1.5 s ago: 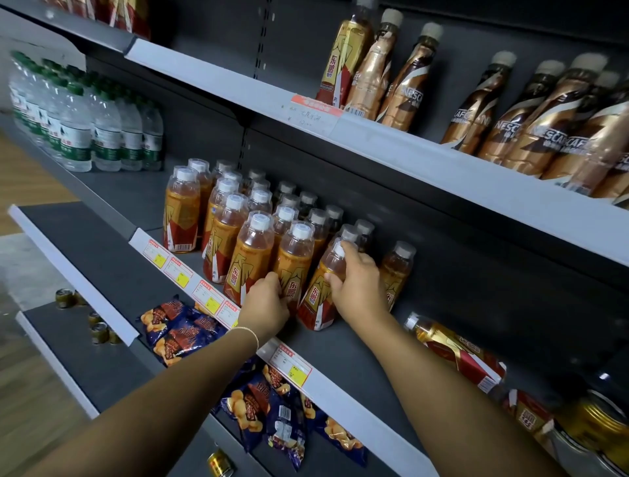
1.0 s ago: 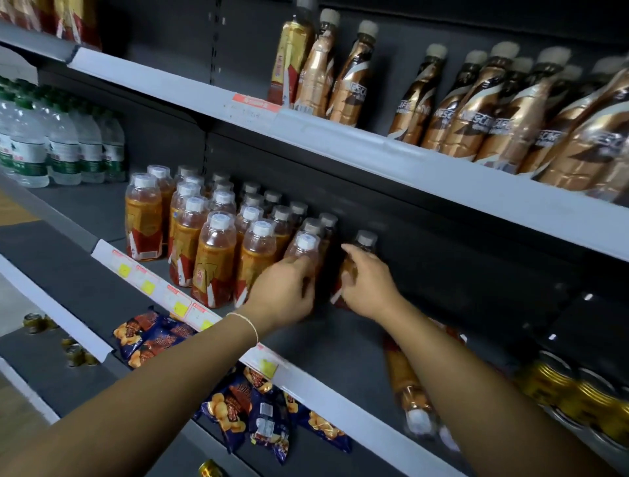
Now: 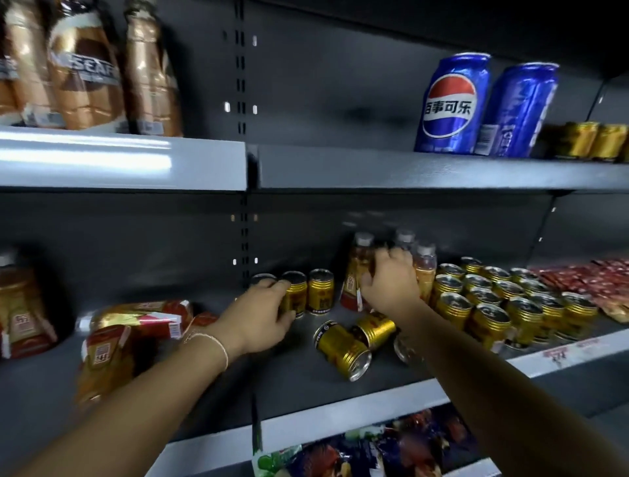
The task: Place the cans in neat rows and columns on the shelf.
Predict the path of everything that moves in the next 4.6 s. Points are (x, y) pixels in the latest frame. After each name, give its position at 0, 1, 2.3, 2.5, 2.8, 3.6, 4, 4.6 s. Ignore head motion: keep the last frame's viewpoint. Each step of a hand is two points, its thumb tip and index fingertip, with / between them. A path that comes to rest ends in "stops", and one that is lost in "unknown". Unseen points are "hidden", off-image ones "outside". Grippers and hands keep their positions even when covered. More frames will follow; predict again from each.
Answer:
amber drink bottle with clear cap: (372, 279) (386, 270) outside outside outside outside outside outside
left hand: (296, 311)/(292, 281) (331, 314)/(322, 290) outside outside outside (1, 340)/outside (43, 340)/outside (227, 306)/(222, 274)
right hand: (368, 274)/(379, 257) (373, 251)/(375, 235) outside/(2, 261) outside outside (101, 321)/(101, 291) (128, 322)/(130, 291) (282, 291)/(282, 272)

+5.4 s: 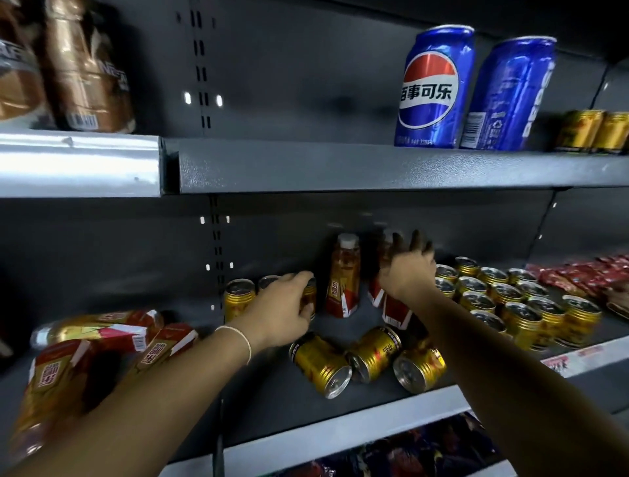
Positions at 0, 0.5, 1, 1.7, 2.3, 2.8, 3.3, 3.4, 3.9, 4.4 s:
amber drink bottle with clear cap: (405, 290) (393, 291) (305, 283) outside outside outside outside outside outside outside
left hand: (313, 302)/(312, 265) (306, 316)/(306, 293) (283, 313)/(278, 295) (9, 391)/outside outside outside outside outside (33, 346)/(27, 346) (254, 301)/(251, 266)
right hand: (382, 268)/(399, 235) (381, 278)/(391, 254) (296, 259)/(313, 255) outside/(40, 266) outside outside outside outside (106, 327)/(128, 288) (306, 281)/(320, 260)

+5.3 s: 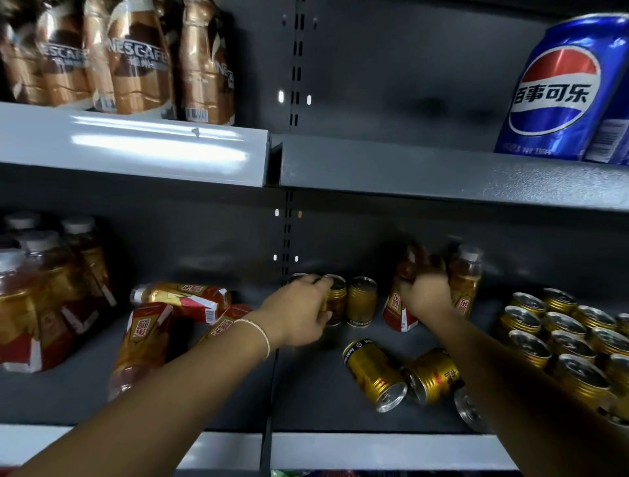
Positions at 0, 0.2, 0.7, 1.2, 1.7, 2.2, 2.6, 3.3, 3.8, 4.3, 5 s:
amber drink bottle with clear cap: (405, 292) (404, 289) (283, 275) (94, 303) outside outside outside outside stops
amber drink bottle with clear cap: (462, 282) (462, 282) (462, 282) (462, 282) (462, 282) (462, 282) (462, 282) (462, 282) (462, 282) (457, 287) (433, 283)
left hand: (332, 310)/(332, 272) (321, 313)/(324, 273) (243, 308)/(244, 267) (108, 335)/(90, 299) outside outside outside (141, 324)/(136, 316) (354, 312)/(342, 290) (392, 318)/(377, 285) (365, 330)/(360, 285)
right hand: (399, 278)/(412, 243) (394, 278)/(405, 236) (267, 259)/(274, 209) (56, 273)/(88, 215) outside outside/(12, 259) outside/(30, 264) (191, 299)/(210, 276) (406, 301)/(424, 274) (446, 281)/(467, 239) (429, 284)/(445, 237)

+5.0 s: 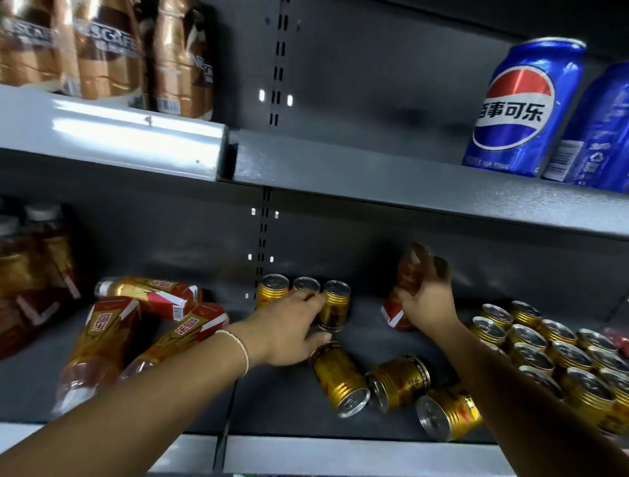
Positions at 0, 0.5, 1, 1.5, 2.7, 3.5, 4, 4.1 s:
amber drink bottle with clear cap: (406, 290) (283, 280) (134, 287) (18, 305) outside outside stops
left hand: (331, 333)/(330, 288) (265, 310)/(261, 282) (130, 299)/(126, 282) (23, 310)/(1, 296) outside (105, 297)/(105, 288) (119, 285)/(125, 290) (118, 286)/(119, 293)
right hand: (400, 290)/(418, 245) (258, 266)/(282, 211) (144, 226)/(177, 198) (41, 266)/(74, 248) outside (147, 297)/(160, 267) (152, 312)/(173, 294) (155, 311)/(176, 287)

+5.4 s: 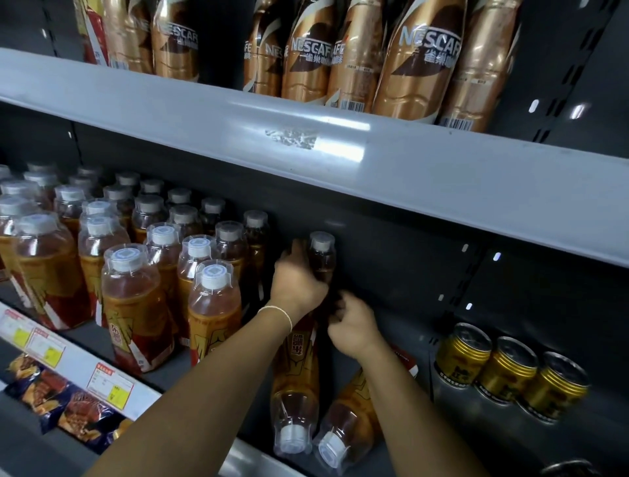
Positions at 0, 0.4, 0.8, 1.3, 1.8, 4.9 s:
amber drink bottle with clear cap: (317, 270) (306, 264) (307, 267) (307, 269) (299, 274) (299, 274)
amber drink bottle with clear cap: (296, 384) (296, 384) (296, 384) (296, 384) (296, 384) (266, 271)
left hand: (325, 268)/(307, 249) (313, 264)/(289, 245) (314, 269)/(287, 243) (309, 286)/(294, 265) (291, 336)/(303, 307) (285, 312)/(269, 265)
right hand: (321, 320)/(319, 300) (312, 335)/(315, 293) (312, 333)/(310, 292) (327, 325)/(328, 285) (333, 316)/(312, 303) (310, 300)/(308, 293)

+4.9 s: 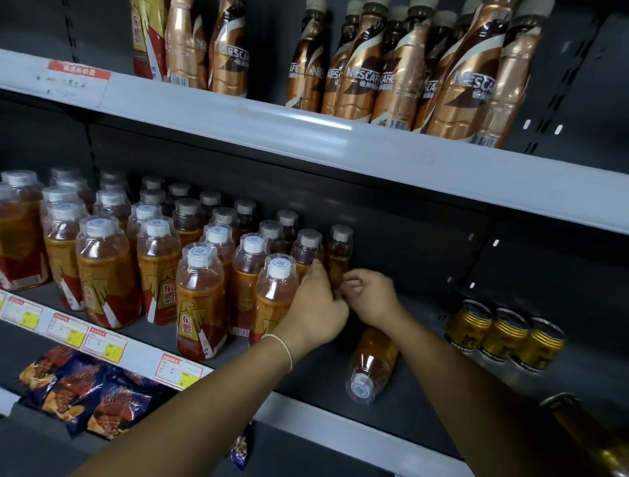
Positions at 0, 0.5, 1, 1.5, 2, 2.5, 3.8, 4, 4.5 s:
amber drink bottle with clear cap: (374, 359) (381, 345) (373, 340) (371, 315) (375, 307) (363, 289) (354, 283) stops
left hand: (337, 296)/(314, 258) (389, 375)/(376, 347) (387, 348)/(377, 343) (400, 297)/(373, 277) (351, 304)/(360, 290) (345, 323)/(343, 291) (425, 354)/(423, 324) (496, 387)/(493, 350) (581, 452)/(628, 428)
right hand: (344, 288)/(340, 282) (407, 308)/(392, 302) (401, 347)/(384, 317) (357, 352)/(378, 321) (367, 338)/(377, 313) (349, 327)/(360, 307) (453, 358)/(459, 332) (516, 365)/(517, 347) (613, 400)/(600, 391)

